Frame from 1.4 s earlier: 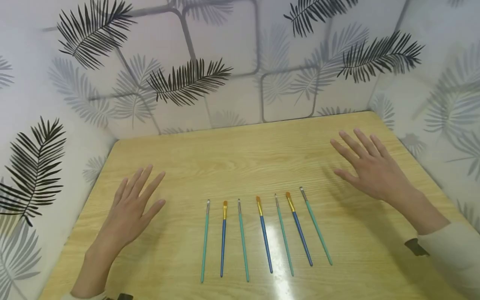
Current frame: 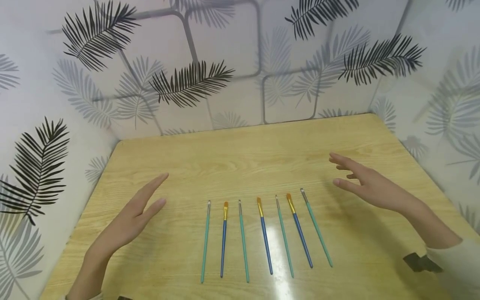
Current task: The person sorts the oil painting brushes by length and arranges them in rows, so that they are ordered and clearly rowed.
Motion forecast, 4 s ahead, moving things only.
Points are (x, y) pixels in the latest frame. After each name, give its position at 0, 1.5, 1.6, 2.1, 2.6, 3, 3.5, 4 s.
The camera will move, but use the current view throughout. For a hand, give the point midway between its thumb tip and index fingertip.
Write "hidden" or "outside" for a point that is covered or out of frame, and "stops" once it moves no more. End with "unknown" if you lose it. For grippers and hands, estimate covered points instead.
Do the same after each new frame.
left hand: (173, 185) (180, 185) (182, 186) (192, 194) (199, 199) (206, 204) (211, 207) (216, 210)
right hand: (327, 165) (319, 174) (319, 175) (315, 182) (309, 190) (303, 196) (298, 198) (297, 201)

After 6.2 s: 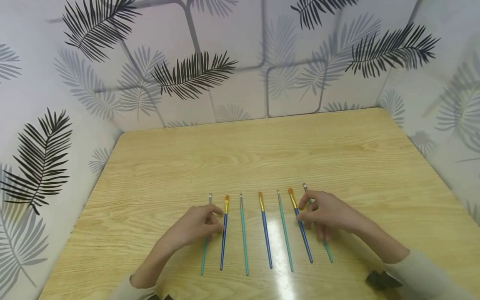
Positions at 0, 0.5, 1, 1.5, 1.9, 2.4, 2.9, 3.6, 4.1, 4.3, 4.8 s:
blue paintbrush with gold ferrule: (224, 232) (224, 232) (226, 232) (225, 232) (226, 232) (225, 232) (224, 231) (223, 222) (218, 214) (216, 210) (217, 203)
blue paintbrush with gold ferrule: (301, 225) (301, 225) (301, 225) (300, 225) (301, 225) (300, 224) (301, 221) (301, 215) (302, 209) (302, 209) (302, 202)
left hand: (227, 215) (228, 215) (231, 215) (231, 214) (231, 214) (230, 214) (230, 213) (228, 204) (224, 196) (221, 191) (221, 185)
right hand: (295, 208) (295, 211) (294, 212) (293, 214) (293, 215) (296, 213) (295, 208) (294, 202) (295, 196) (295, 196) (298, 191)

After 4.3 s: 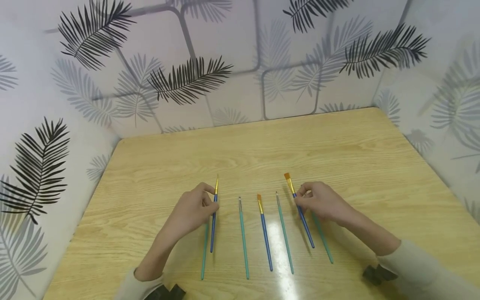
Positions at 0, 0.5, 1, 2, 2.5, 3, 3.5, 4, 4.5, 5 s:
blue paintbrush with gold ferrule: (215, 213) (215, 206) (216, 202) (221, 193) (221, 190) (220, 187) (221, 181) (222, 178) (226, 174) (227, 172)
blue paintbrush with gold ferrule: (300, 210) (300, 203) (294, 195) (290, 183) (287, 179) (284, 175) (280, 171) (277, 170) (274, 166) (271, 165)
left hand: (219, 195) (219, 189) (220, 184) (225, 177) (225, 175) (224, 172) (225, 167) (224, 164) (229, 161) (229, 160)
right hand: (293, 197) (295, 193) (289, 185) (284, 175) (282, 171) (279, 168) (275, 165) (273, 165) (270, 161) (268, 160)

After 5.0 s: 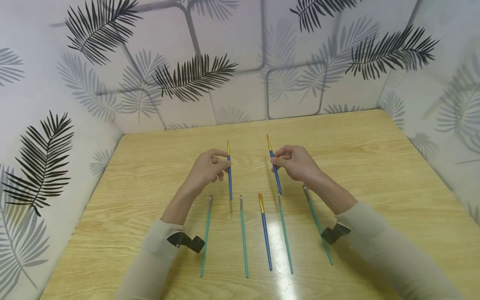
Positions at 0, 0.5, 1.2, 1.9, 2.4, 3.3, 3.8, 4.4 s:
blue paintbrush with gold ferrule: (229, 170) (230, 168) (231, 165) (233, 165) (233, 165) (238, 164) stops
blue paintbrush with gold ferrule: (274, 164) (271, 163) (266, 163) (260, 162) (260, 162) (257, 165) stops
right hand: (271, 159) (268, 157) (263, 158) (259, 157) (258, 158) (255, 162) stops

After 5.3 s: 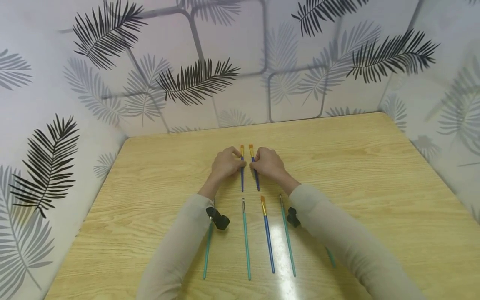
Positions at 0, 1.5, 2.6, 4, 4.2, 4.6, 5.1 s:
left hand: (243, 159) (240, 157) (243, 159) (242, 175) (242, 178) (241, 180) (240, 186)
right hand: (255, 163) (256, 159) (258, 160) (262, 172) (263, 175) (263, 177) (265, 183)

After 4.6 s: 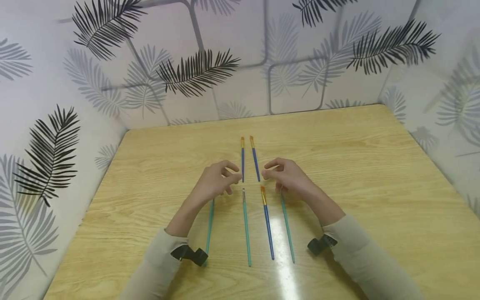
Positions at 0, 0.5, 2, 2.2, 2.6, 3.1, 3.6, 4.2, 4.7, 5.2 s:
teal paintbrush with silver ferrule: (247, 227) (247, 227) (247, 227) (247, 227) (247, 227) (247, 227) (248, 224) (244, 221) (242, 221) (236, 215)
blue paintbrush with gold ferrule: (268, 223) (268, 223) (268, 223) (268, 223) (268, 223) (268, 223) (268, 222) (269, 222) (270, 218) (270, 205)
left hand: (241, 172) (240, 178) (245, 202) (246, 203) (247, 208) (249, 211) (247, 209) (245, 210) (245, 208) (239, 198)
right hand: (263, 169) (265, 174) (267, 195) (267, 197) (266, 203) (267, 208) (266, 211) (268, 211) (270, 208) (265, 194)

